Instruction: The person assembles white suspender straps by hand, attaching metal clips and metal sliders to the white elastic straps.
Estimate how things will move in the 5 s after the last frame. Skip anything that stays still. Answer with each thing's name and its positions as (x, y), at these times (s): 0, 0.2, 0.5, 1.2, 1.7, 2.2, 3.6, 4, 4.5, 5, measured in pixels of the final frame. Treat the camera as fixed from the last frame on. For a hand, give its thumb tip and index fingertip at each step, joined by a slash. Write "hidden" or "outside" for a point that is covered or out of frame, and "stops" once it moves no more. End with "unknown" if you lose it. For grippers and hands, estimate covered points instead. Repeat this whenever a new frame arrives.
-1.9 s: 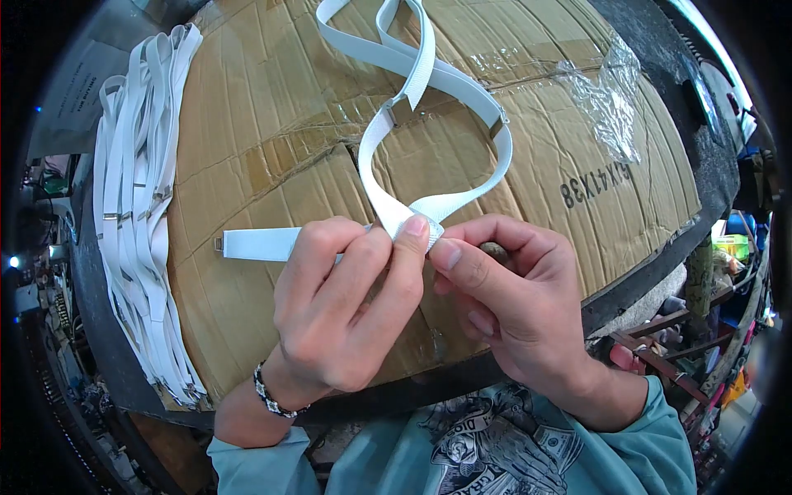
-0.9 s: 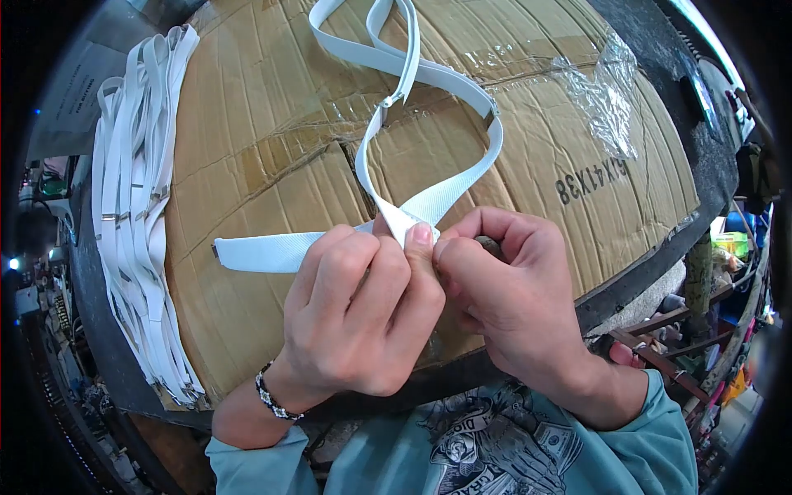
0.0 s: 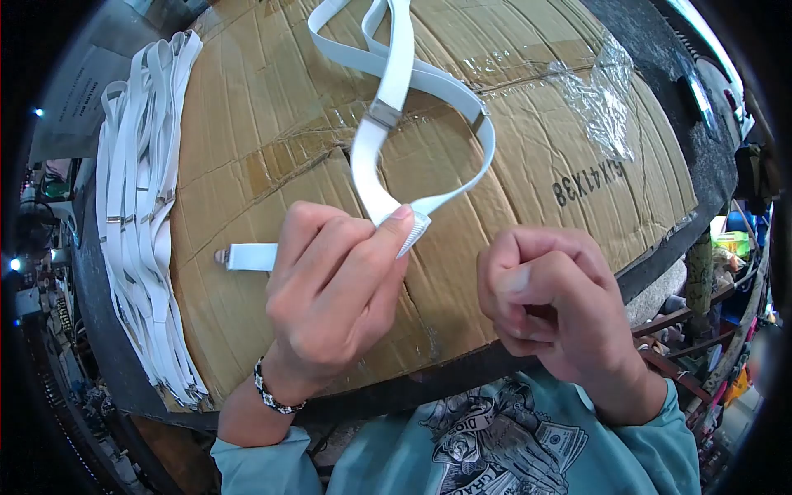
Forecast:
white suspenders with metal clips and sliders: (372, 132) (388, 133) (390, 133) (394, 135) (393, 137) (383, 139) (400, 147) stops
small brass-colored metal tool: (500, 250) (504, 251) (509, 252) (490, 244) (490, 245) (486, 247) (414, 259) (428, 256) (421, 261) (460, 239)
left hand: (389, 240)/(400, 212) (402, 243)/(410, 216) (404, 248)/(413, 220) (399, 267)/(418, 225) (397, 265)/(417, 222) (397, 265)/(420, 232) (402, 260)/(402, 233) (408, 265)/(412, 235) (409, 265)/(410, 239) (413, 267)/(418, 236)
right hand: (498, 278)/(510, 304) (492, 282)/(502, 315) (470, 264)/(464, 270) (446, 251)/(438, 254) (449, 251)/(436, 251) (447, 254)/(435, 262) (428, 264)/(407, 245) (440, 261)/(419, 236) (439, 262)/(419, 240) (465, 257)/(445, 228)

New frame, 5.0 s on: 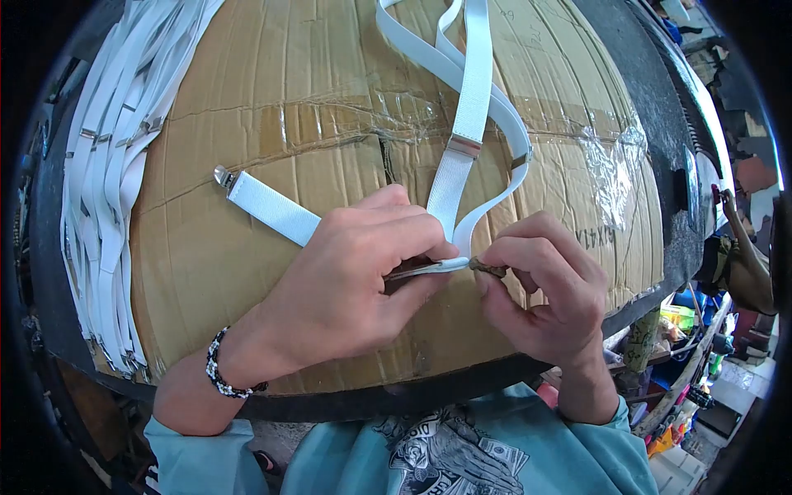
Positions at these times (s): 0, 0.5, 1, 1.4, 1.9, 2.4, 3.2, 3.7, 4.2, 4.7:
white suspenders with metal clips and sliders: (457, 163) (459, 167) (462, 169) (493, 166) (517, 179) (527, 186) (487, 185) (479, 201) (498, 223) (494, 230)
small brass-colored metal tool: (488, 267) (505, 261) (512, 251) (558, 223) (505, 258) (519, 246) (436, 336) (501, 303) (469, 302) hidden
left hand: (428, 282)/(447, 254) (431, 280)/(446, 260) (430, 281)/(439, 252) (410, 229)/(437, 198) (429, 233)/(465, 190) (426, 247)/(473, 168) (457, 306)/(440, 250) (432, 314)/(461, 275) (402, 309)/(456, 281) (401, 314)/(454, 290)
right hand: (482, 284)/(483, 255) (497, 272)/(502, 252) (513, 258)/(519, 240) (556, 231)/(566, 221) (504, 268)/(514, 245) (511, 259)/(522, 232) (448, 336)/(446, 321) (499, 309)/(506, 285) (483, 304)/(480, 290) (474, 315)/(466, 303)

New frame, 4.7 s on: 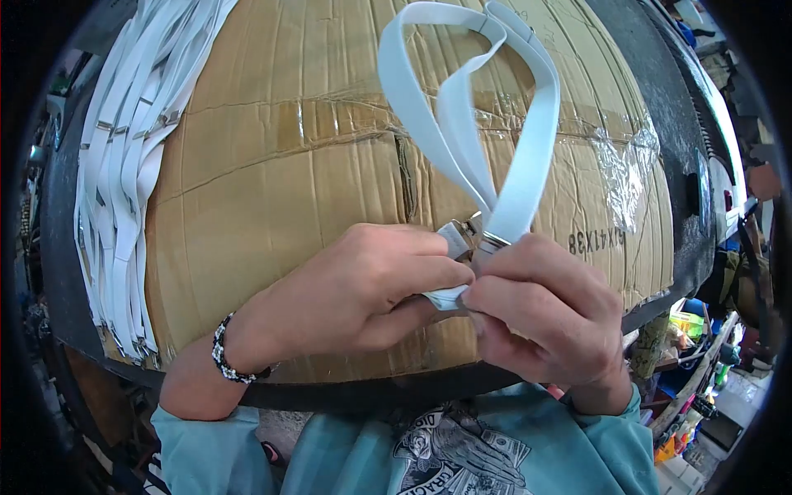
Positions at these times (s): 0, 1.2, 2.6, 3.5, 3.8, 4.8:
white suspenders with metal clips and sliders: (505, 226) (500, 246) (499, 247) (494, 249) stops
small brass-colored metal tool: hidden (485, 310) (498, 306) (520, 297) (506, 307) (460, 313)
right hand: (483, 309)/(474, 296) (494, 310)/(480, 296) (496, 300)/(497, 289) (517, 297)/(525, 282) (503, 308)/(509, 292) (473, 313)/(473, 301)

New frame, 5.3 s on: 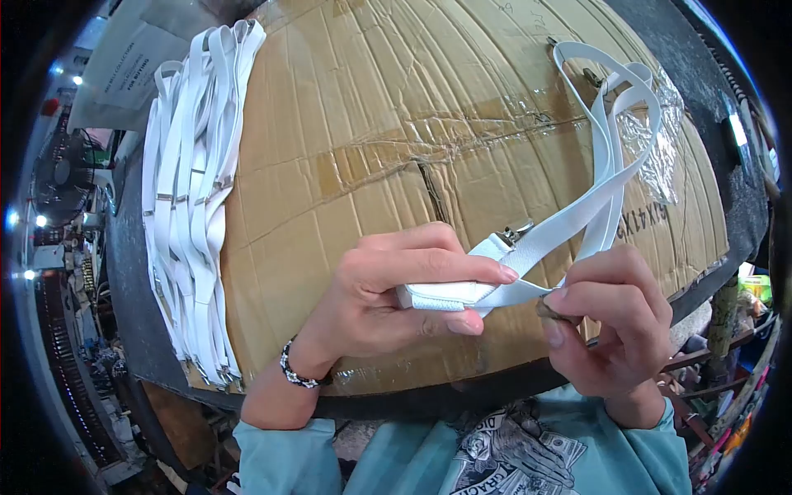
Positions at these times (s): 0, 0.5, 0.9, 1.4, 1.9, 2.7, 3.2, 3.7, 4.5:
white suspenders with metal clips and sliders: (532, 247) (532, 248) (534, 237) (511, 230) (497, 215) (489, 170) (497, 171) (548, 165) (544, 169)
small brass-colored metal tool: (556, 313) (490, 351) (474, 344) (486, 354) (502, 367) (495, 129) (509, 115) (575, 195) (478, 288)
left hand: (483, 352)/(496, 272) (488, 339)/(489, 252) (485, 312)/(471, 232) (410, 272)/(462, 236) (395, 241)/(424, 199) (478, 291)/(476, 262) (472, 287)/(511, 231) (473, 291)/(505, 249) (473, 297)/(492, 265)
right hand: (546, 316)/(554, 299) (496, 354)/(495, 334) (485, 348)/(478, 330) (509, 358)/(499, 341) (501, 374)/(493, 353) (505, 134)/(498, 143) (520, 122)/(519, 120) (578, 210)/(579, 180) (505, 296)/(497, 278)

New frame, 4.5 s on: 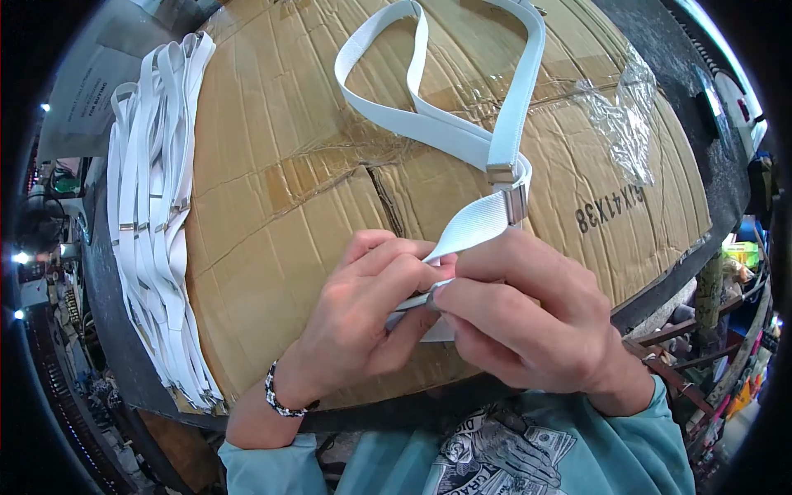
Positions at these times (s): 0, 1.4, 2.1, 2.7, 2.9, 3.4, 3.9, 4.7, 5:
white suspenders with metal clips and sliders: (502, 161) (506, 157) (500, 147) (489, 140) (489, 142) (477, 147) (480, 160) (491, 156) (497, 156)
small brass-colored metal tool: (434, 301) (496, 276) (539, 252) (538, 253) (538, 249) (528, 248) (515, 246) stops
left hand: (436, 305)/(451, 272) (437, 303)/(444, 280) (429, 302)/(441, 265) (420, 305)/(440, 268) (419, 306)/(443, 265) (429, 294)/(441, 246) (419, 284)/(439, 243) (424, 309)/(468, 264) (429, 292)/(446, 253)
right hand: (467, 305)/(453, 291) (501, 283)/(493, 266) (544, 260)/(540, 232) (530, 260)/(540, 232) (529, 258)/(538, 228) (522, 257)/(527, 228) (512, 257)/(516, 230) stops

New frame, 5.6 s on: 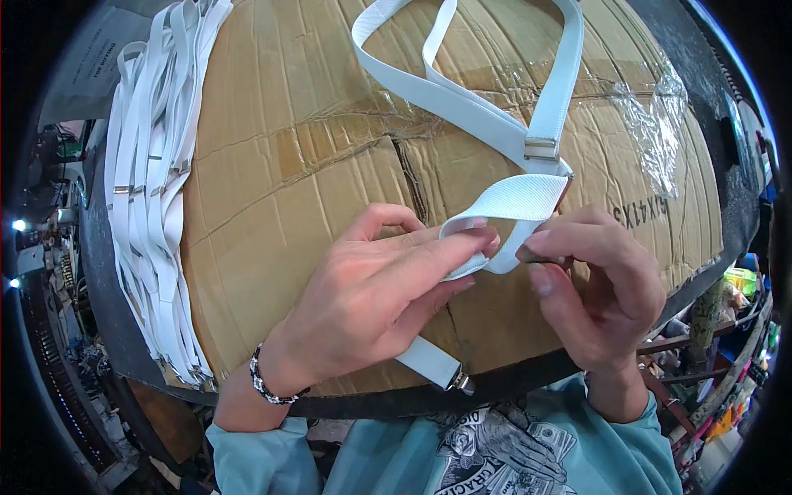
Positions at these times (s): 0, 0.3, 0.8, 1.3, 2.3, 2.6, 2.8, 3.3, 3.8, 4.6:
white suspenders with metal clips and sliders: (542, 148) (541, 151) (533, 166) (534, 174) (535, 171) (533, 174) (537, 160) (537, 154) (554, 148) (571, 151)
small brass-colored metal tool: (537, 256) (503, 279) (463, 278) (479, 280) (494, 267) (505, 266) (513, 266) (538, 265) (568, 263) (580, 236)
left hand: (456, 284)/(482, 240) (450, 284)/(476, 241) (442, 282)/(476, 242) (459, 287)/(478, 248) (457, 281)/(481, 245) (450, 278)/(474, 241) (460, 286)/(485, 248) (445, 287)/(493, 244) (452, 289)/(483, 188) (431, 263)/(468, 220)
right hand: (537, 270)/(538, 239) (512, 288)/(508, 263) (486, 284)/(472, 268) (494, 284)/(487, 264) (512, 277)/(502, 261) (486, 282)/(474, 268) (523, 265)/(511, 249) (504, 282)/(495, 272) (562, 281)/(572, 247) (582, 245)/(590, 223)

